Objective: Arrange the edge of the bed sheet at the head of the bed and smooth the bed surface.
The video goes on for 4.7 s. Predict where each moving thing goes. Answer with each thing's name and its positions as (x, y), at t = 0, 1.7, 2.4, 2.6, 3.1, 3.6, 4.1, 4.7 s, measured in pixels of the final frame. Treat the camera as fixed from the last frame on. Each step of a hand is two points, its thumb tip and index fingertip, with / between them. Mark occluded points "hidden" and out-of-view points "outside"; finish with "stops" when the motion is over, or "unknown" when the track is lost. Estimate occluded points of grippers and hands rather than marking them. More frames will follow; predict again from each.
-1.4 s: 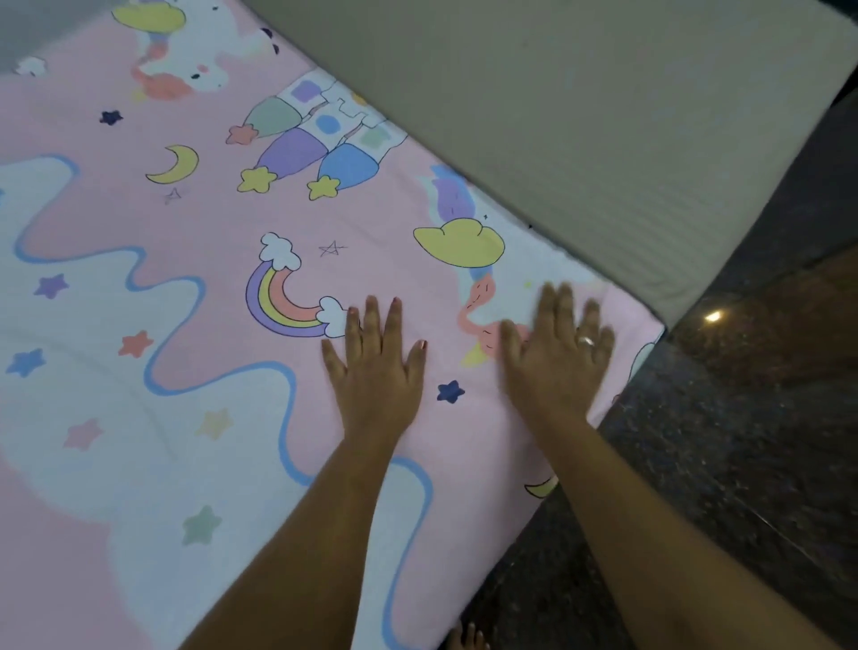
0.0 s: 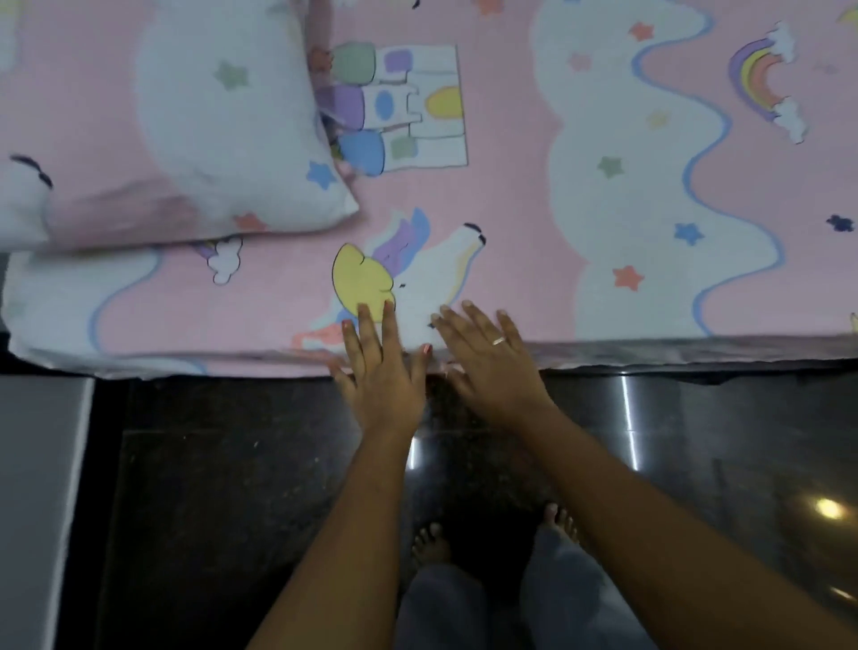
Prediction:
pink unicorn-print bed sheet: (563, 181) (455, 127) (456, 134) (457, 127) (451, 122) (428, 134) (398, 157) (393, 156)
left hand: (429, 342)/(387, 304) (367, 351)/(310, 362) (354, 373)/(354, 379) (362, 362)/(362, 364) (311, 361)/(313, 355) (291, 361)/(291, 355) (200, 369)/(201, 364) (193, 372)/(155, 389)
right hand: (447, 365)/(440, 321) (427, 380)/(401, 362) (436, 365)/(436, 375) (442, 365)/(453, 394) (408, 373)/(414, 381) (377, 366)/(379, 390) (281, 380)/(287, 397) (288, 363)/(294, 385)

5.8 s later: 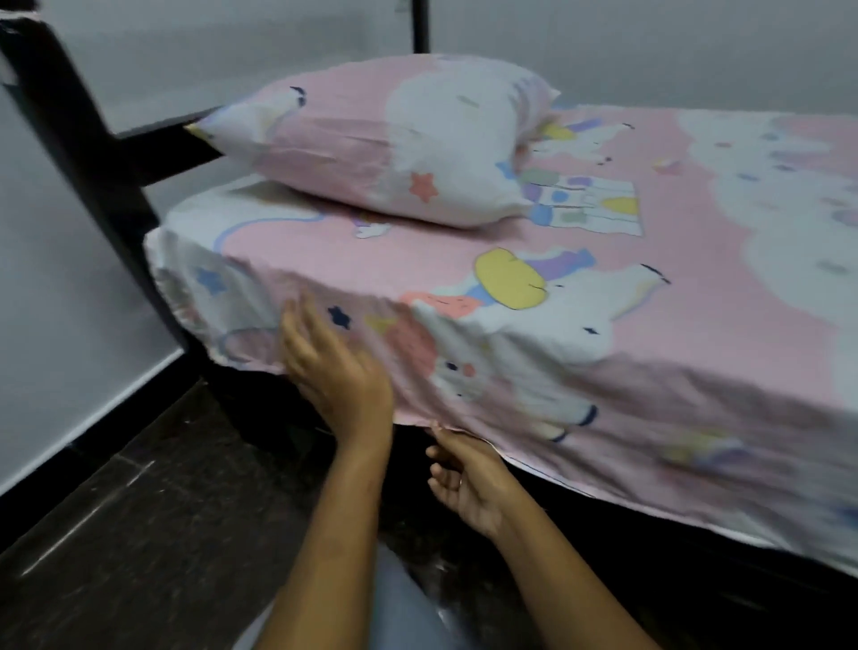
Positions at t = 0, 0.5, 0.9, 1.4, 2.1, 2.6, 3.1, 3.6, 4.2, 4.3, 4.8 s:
pink unicorn-print bed sheet: (603, 308) (719, 315) (739, 319) (742, 321) (776, 319) (766, 316) (760, 306) (751, 298) stops
left hand: (344, 335)/(303, 293) (720, 497)/(779, 454) (707, 530)/(752, 484) (843, 645)/outside outside outside outside outside (843, 339)/(808, 303) (778, 330)/(759, 322) (558, 283)/(552, 276)
right hand: (428, 423)/(429, 436) (769, 524)/(769, 549) (769, 531)/(785, 576) outside outside outside outside outside (826, 331)/(814, 299) (780, 344)/(752, 306) (605, 308)/(585, 284)

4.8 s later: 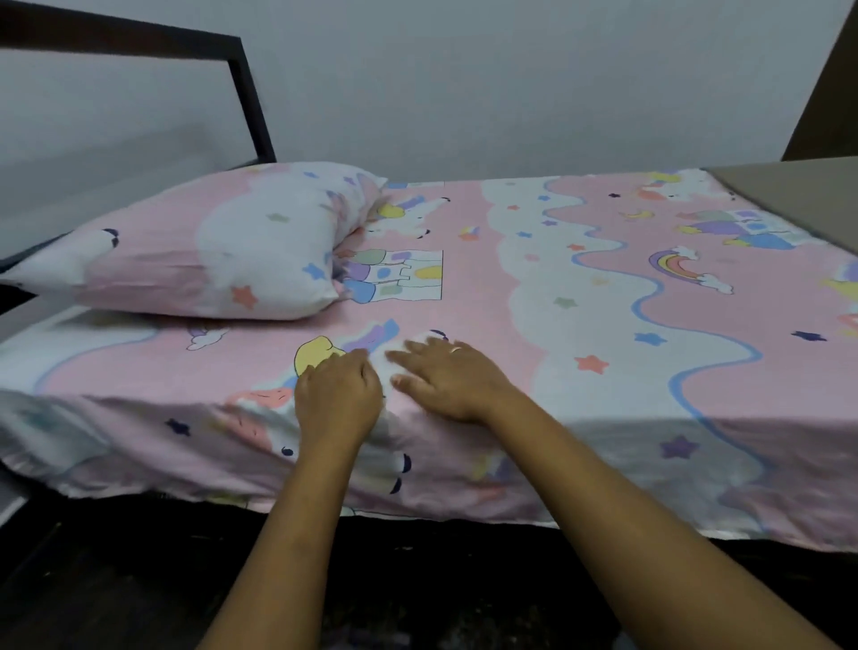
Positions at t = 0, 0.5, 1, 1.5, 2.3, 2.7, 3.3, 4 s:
left hand: (359, 359)/(362, 351) (406, 280)/(403, 272) (419, 302)/(414, 283) (409, 399)/(395, 391) (551, 388)/(528, 358) (824, 360)/(773, 348) outside outside
right hand: (391, 374)/(386, 353) (424, 291)/(424, 279) (424, 296)/(423, 282) (417, 384)/(413, 366) (561, 388)/(568, 371) outside outside (826, 229)/(802, 218)

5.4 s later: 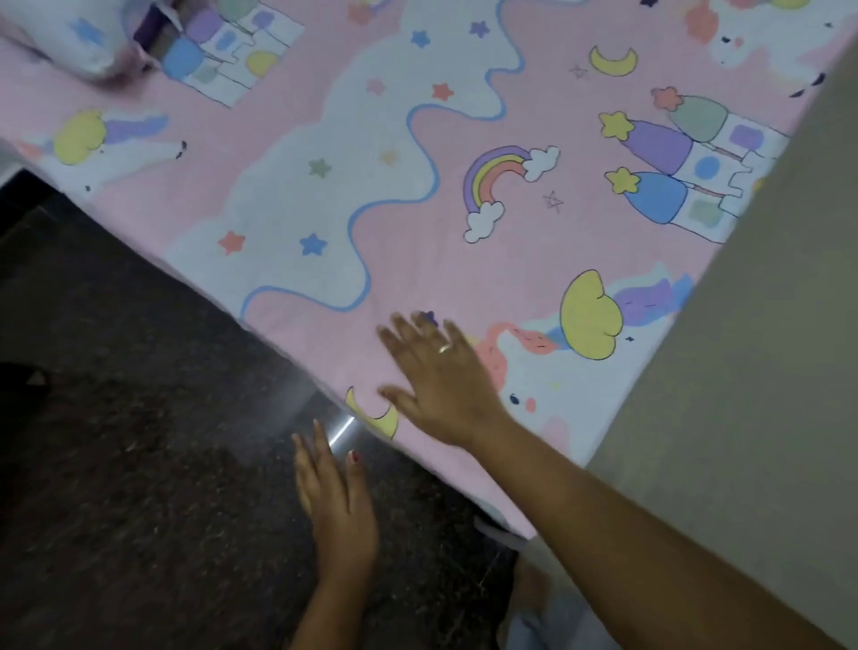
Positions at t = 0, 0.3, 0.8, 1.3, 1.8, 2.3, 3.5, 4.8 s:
left hand: (355, 446)/(321, 416) (308, 458)/(289, 428) (350, 510)/(355, 489) outside/(372, 559) unknown
right hand: (385, 384)/(390, 337) (374, 465)/(359, 454) (415, 490)/(403, 419) outside/(476, 560) unknown

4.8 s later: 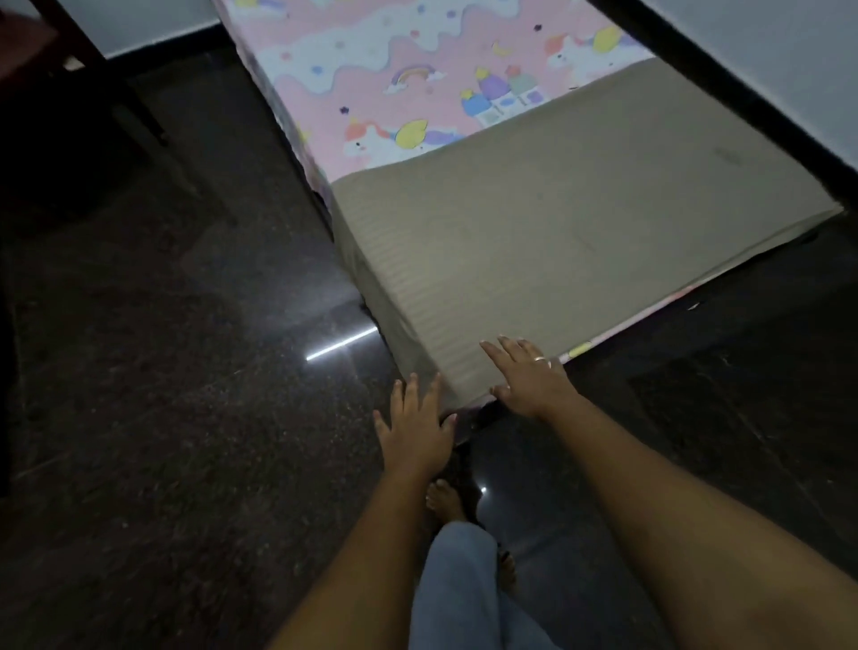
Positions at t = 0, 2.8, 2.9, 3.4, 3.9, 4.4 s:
left hand: (455, 407)/(435, 368) (392, 252)/(370, 252) (393, 252)/(371, 252) (436, 199)/(416, 184) (463, 155)/(426, 156) (486, 167)/(458, 156)
right hand: (490, 382)/(483, 335) (357, 183)/(364, 162) (366, 184)/(380, 164) (396, 177)/(391, 163) (485, 144)/(483, 124) (541, 154)/(538, 135)

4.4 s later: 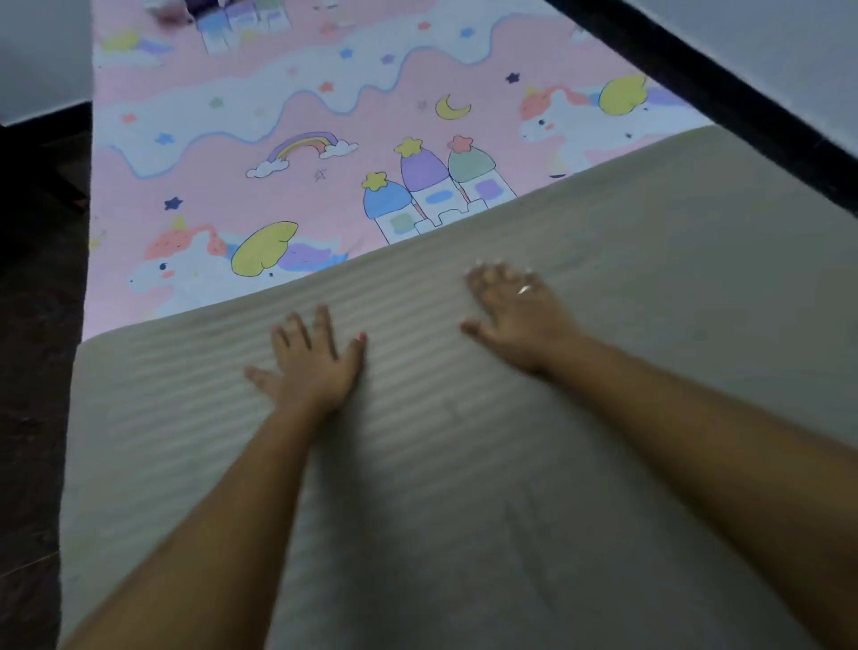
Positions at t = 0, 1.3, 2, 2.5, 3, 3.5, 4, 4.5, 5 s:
left hand: (358, 331)/(317, 303) (672, 213)/(619, 192) (664, 218)/(615, 196) (716, 238)/(688, 209) (755, 374)/(725, 343) (810, 409)/(757, 366) outside (815, 471)/(816, 418) (521, 497)/(464, 450)
right hand: (462, 315)/(473, 266) (635, 163)/(627, 131) (700, 176)/(686, 148) (737, 219)/(731, 183) (754, 331)/(722, 305) (822, 388)/(799, 347) outside outside (571, 469)/(550, 409)

